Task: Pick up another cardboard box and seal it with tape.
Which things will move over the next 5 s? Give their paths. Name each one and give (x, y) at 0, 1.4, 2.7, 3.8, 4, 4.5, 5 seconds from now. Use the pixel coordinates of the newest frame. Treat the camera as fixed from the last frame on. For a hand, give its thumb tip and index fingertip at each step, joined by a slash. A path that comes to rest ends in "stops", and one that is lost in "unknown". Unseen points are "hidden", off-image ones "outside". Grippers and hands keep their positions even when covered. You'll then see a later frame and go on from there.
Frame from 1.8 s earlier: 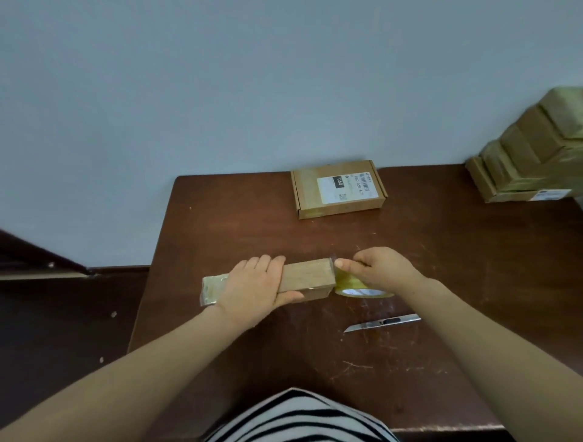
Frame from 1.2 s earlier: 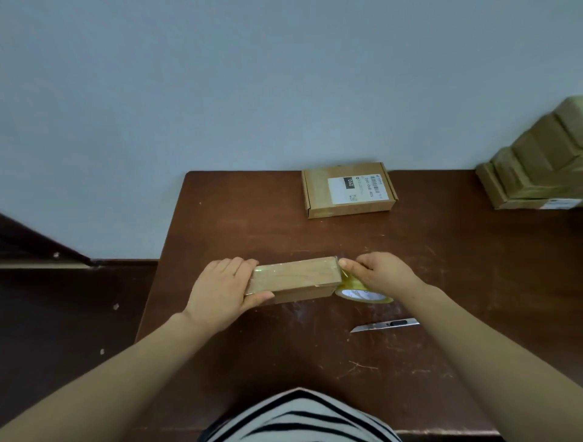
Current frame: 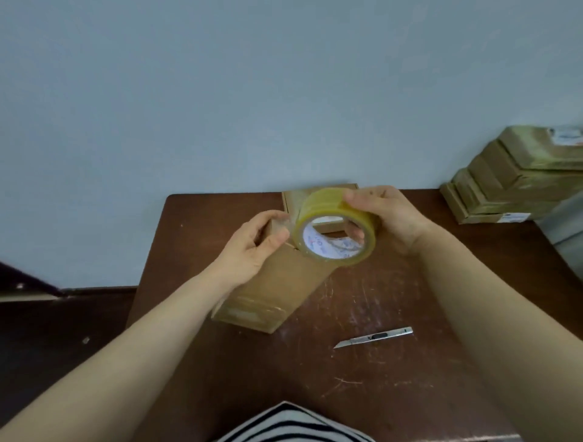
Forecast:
plain brown cardboard box: (276, 278) (240, 298) (233, 286) (247, 300) (244, 293) (253, 293) (254, 294)
roll of clear yellowish packing tape: (335, 228) (305, 288) (305, 297) (196, 269) (253, 268) (346, 302) (338, 316)
left hand: (290, 229)/(292, 218) (255, 236)/(253, 223) (278, 268)/(269, 245) (194, 267)/(204, 262) (190, 263)/(200, 258) (198, 260)/(209, 257) (199, 261)/(202, 246)
right hand: (335, 196)/(353, 227) (274, 255)/(305, 278) (270, 260)/(298, 283) (178, 254)/(203, 266) (212, 242)/(253, 250) (301, 278)/(340, 284) (302, 290)/(332, 306)

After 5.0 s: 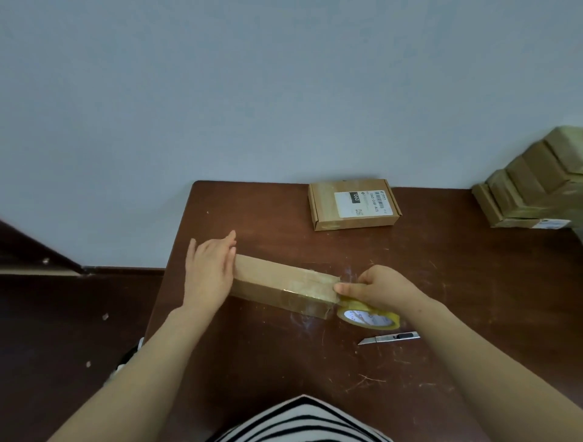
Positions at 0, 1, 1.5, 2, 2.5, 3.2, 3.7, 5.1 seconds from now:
plain brown cardboard box: (281, 285) (274, 280) (276, 277) (275, 285) (282, 274) (287, 254) (292, 252) (276, 248)
roll of clear yellowish packing tape: (368, 314) (361, 318) (360, 317) (354, 318) (365, 323) (282, 202) (383, 222) (347, 277)
left hand: (230, 249)/(233, 233) (345, 276)/(328, 287) (351, 275)/(339, 257) (261, 246)/(253, 261) (324, 301)/(345, 272) (250, 208)/(270, 201) (240, 198)/(266, 207) (328, 241)/(319, 243)
right hand: (332, 285)/(361, 304) (336, 289)/(358, 305) (347, 291)/(355, 302) (344, 296)/(355, 307) (346, 294)/(358, 308) (266, 149)/(287, 185) (326, 190)/(374, 195) (322, 244)/(343, 263)

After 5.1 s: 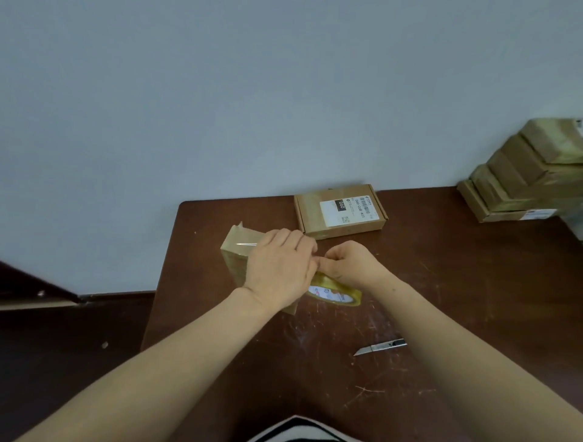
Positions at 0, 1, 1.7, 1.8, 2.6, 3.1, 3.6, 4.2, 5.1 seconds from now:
plain brown cardboard box: (260, 266) (264, 269) (268, 304) (267, 306) (269, 300) (265, 299) (266, 296) (263, 296) (275, 257)
roll of clear yellowish packing tape: (333, 289) (335, 271) (242, 273) (237, 275) (366, 323) (356, 329) (348, 334) (343, 329) (325, 343)
left hand: (310, 255)/(302, 257) (295, 272)/(311, 230) (217, 260)/(233, 259) (217, 260)/(233, 267) (217, 260)/(234, 266) (304, 283)/(302, 265) (331, 302)/(319, 306) (243, 260)/(238, 262) (312, 313)/(321, 264)
right hand: (306, 257)/(329, 275) (294, 249)/(326, 261) (213, 241)/(242, 260) (222, 243)/(246, 270) (321, 299)/(361, 312) (319, 304)/(353, 319) (344, 286)/(348, 299) (337, 280)/(342, 294) (321, 320)/(323, 327)

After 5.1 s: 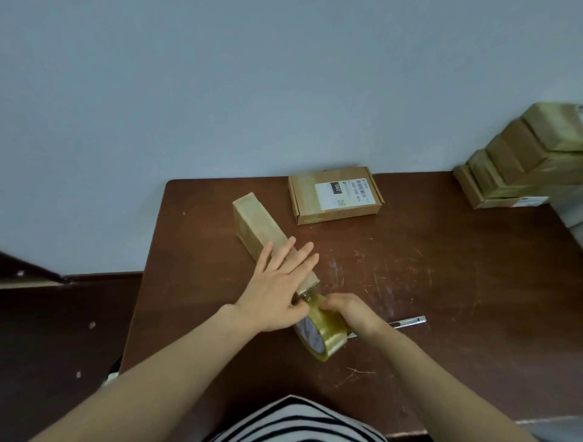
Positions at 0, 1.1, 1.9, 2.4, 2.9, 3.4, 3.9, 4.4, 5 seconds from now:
plain brown cardboard box: (270, 242) (286, 257) (262, 256) (257, 256) (266, 250) (246, 228) stops
roll of clear yellowish packing tape: (320, 328) (326, 229) (344, 282) (321, 294) (316, 302) (259, 315) (247, 302) (246, 305) (254, 315)
silver utility knife: (392, 325) (392, 325) (392, 325) (392, 325) (392, 325) (392, 325) (380, 323) (258, 200) (231, 207)
left hand: (307, 299)/(317, 249) (285, 198)/(293, 215) (237, 201)/(248, 217) (310, 227)/(289, 241) (304, 250)/(280, 213) (263, 261)/(248, 251) (252, 257)/(253, 252) (251, 258)/(256, 263) (248, 270)/(243, 276)
right hand: (316, 305)/(318, 313) (326, 185)/(330, 225) (303, 240)/(333, 266) (293, 254)/(314, 283) (312, 265)/(306, 287) (257, 289)/(245, 296) (389, 326)/(378, 312) (254, 200)/(255, 207) (229, 208)/(223, 197)

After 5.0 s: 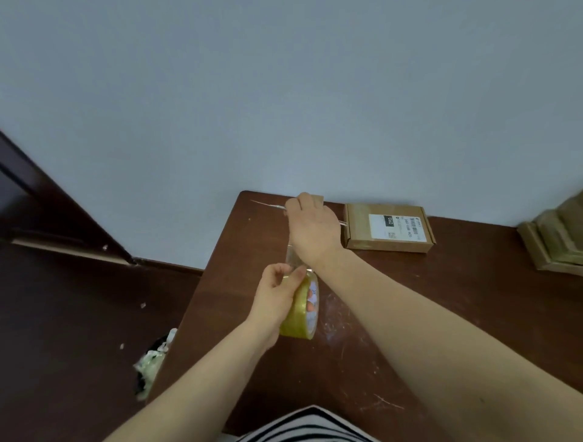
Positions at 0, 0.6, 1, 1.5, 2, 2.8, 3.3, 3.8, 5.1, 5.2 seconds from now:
roll of clear yellowish packing tape: (300, 307) (296, 301) (295, 301) (296, 301) (296, 301) (274, 308) (269, 302) (272, 301) (302, 315) (304, 322)
silver utility knife: (299, 212) (332, 251) (336, 257) (374, 316) (385, 342) stops
left hand: (302, 267)/(296, 272) (295, 263)/(299, 268) (294, 261)/(299, 268) (296, 261)/(300, 266) (295, 261)/(300, 268) (276, 270)/(280, 277) (269, 265)/(272, 269) (269, 266)/(274, 272) (310, 298)/(309, 281) (314, 294)/(314, 289)
right hand: (296, 213)/(292, 204) (323, 242)/(328, 247) (357, 259)/(337, 256) (366, 308)/(367, 311) (320, 228)/(311, 207) (293, 251)/(289, 231) (290, 251)/(283, 230) (305, 257)/(290, 222) (315, 283)/(307, 284) (318, 285)/(310, 280)

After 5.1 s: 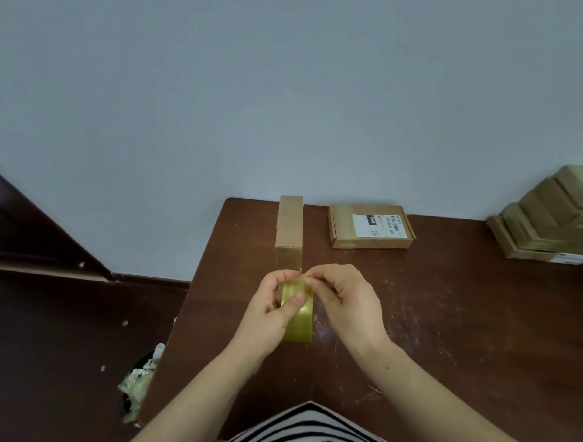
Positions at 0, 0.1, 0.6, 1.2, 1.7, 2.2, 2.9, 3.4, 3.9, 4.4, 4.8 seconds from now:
plain brown cardboard box: (290, 234) (290, 234) (290, 234) (290, 234) (290, 234) (290, 234) (293, 234) (291, 225) (289, 224) (296, 235) (337, 230)
roll of clear yellowish packing tape: (297, 311) (299, 316) (311, 322) (322, 316) (331, 316) (392, 294) hidden hidden hidden hidden (380, 293)
left hand: (304, 294)/(302, 278) (308, 289)/(307, 284) (304, 277)/(311, 286) (323, 297)/(312, 269) (324, 282)/(331, 286) (307, 256)/(310, 230) (312, 244)/(299, 222) (303, 240)/(300, 228) (301, 238)/(305, 222) (303, 243)/(266, 202) (316, 228)/(283, 204)
right hand: (308, 279)/(300, 280) (311, 280)/(303, 276) (319, 288)/(312, 277) (328, 277)/(331, 281) (337, 287)/(355, 267) (393, 310)/(384, 304) (286, 188)/(290, 208) (288, 191)/(287, 208) (286, 191)/(282, 205) (290, 190)/(295, 195) (377, 224)/(382, 210)

